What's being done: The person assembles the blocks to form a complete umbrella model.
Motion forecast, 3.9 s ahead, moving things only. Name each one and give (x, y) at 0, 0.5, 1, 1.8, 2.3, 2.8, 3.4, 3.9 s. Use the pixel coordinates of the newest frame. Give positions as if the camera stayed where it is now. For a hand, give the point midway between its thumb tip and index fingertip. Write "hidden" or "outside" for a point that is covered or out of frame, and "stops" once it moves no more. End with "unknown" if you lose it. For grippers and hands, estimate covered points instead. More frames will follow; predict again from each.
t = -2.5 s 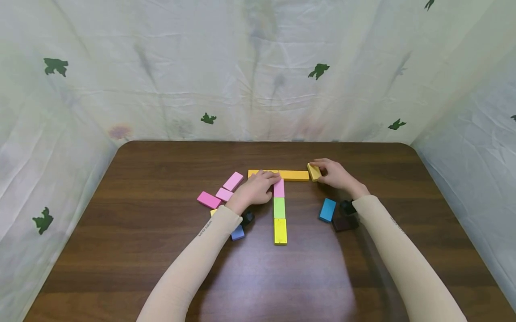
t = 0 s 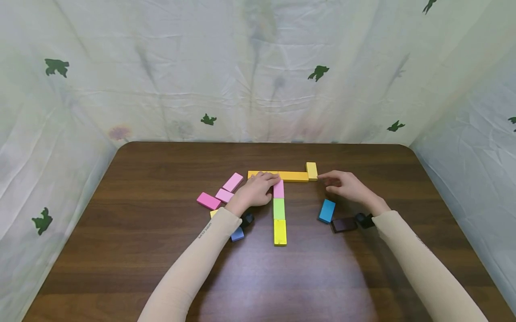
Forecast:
teal blue block: (327, 211) (327, 211) (325, 211) (323, 200) (323, 194) (322, 179) (316, 167) (313, 161)
right hand: (315, 183) (319, 196) (319, 204) (313, 198) (315, 191) (313, 177) (307, 167) (305, 162)

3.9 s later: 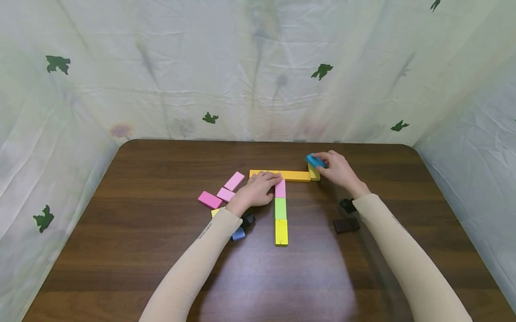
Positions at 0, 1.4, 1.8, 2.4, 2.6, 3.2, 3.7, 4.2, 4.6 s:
teal blue block: (315, 161) (310, 153) stops
right hand: (307, 161) (302, 152) (301, 151) (300, 153) (302, 153) (305, 153) stops

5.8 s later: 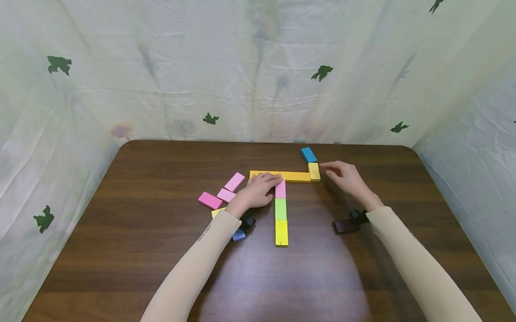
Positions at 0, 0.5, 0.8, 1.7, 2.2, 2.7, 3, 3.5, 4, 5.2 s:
dark brown block: (347, 226) (347, 226) (347, 226) (344, 226) (342, 220) (329, 206) (328, 203) (331, 204) (329, 202) (306, 168)
right hand: (316, 168) (318, 185) (321, 197) (326, 222) (323, 221) (312, 205) (311, 202) (321, 204) (321, 201) (299, 168)

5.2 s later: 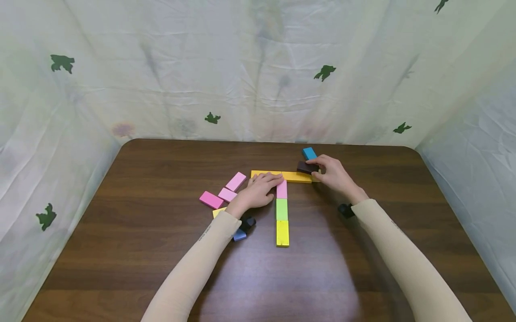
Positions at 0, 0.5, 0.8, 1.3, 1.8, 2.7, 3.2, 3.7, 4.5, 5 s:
dark brown block: (308, 168) (301, 160) (298, 158) (294, 156) (294, 156) (292, 153) (292, 148) stops
right hand: (301, 168) (294, 160) (292, 157) (289, 156) (290, 155) (293, 157) (293, 152) (294, 150) (295, 151) (301, 151)

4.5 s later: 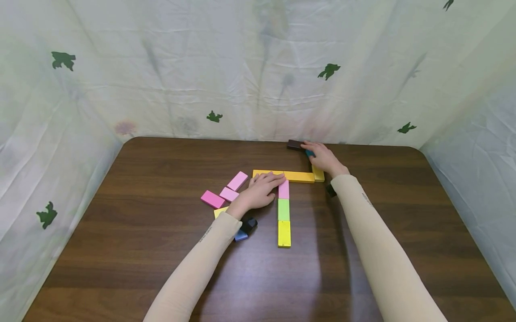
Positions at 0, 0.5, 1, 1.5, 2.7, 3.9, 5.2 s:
right hand: (298, 150) (304, 150) (303, 152) (299, 151) (302, 150) (301, 163) (283, 181)

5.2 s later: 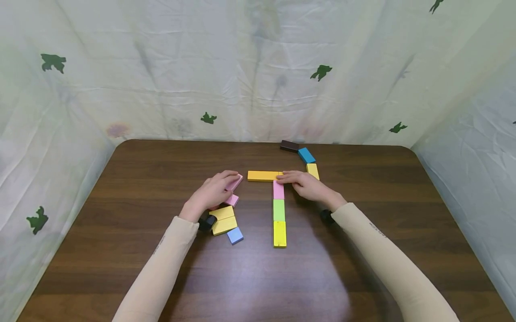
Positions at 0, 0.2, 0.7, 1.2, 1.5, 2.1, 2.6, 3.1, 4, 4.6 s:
light pink block: (235, 182) (234, 182) (236, 179) (237, 174) (241, 165) (254, 156) (263, 151) (268, 149) (269, 149) (270, 144)
left hand: (228, 182) (228, 181) (230, 178) (229, 173) (233, 168) (245, 157) (258, 150) (262, 149) (260, 159) (263, 155)

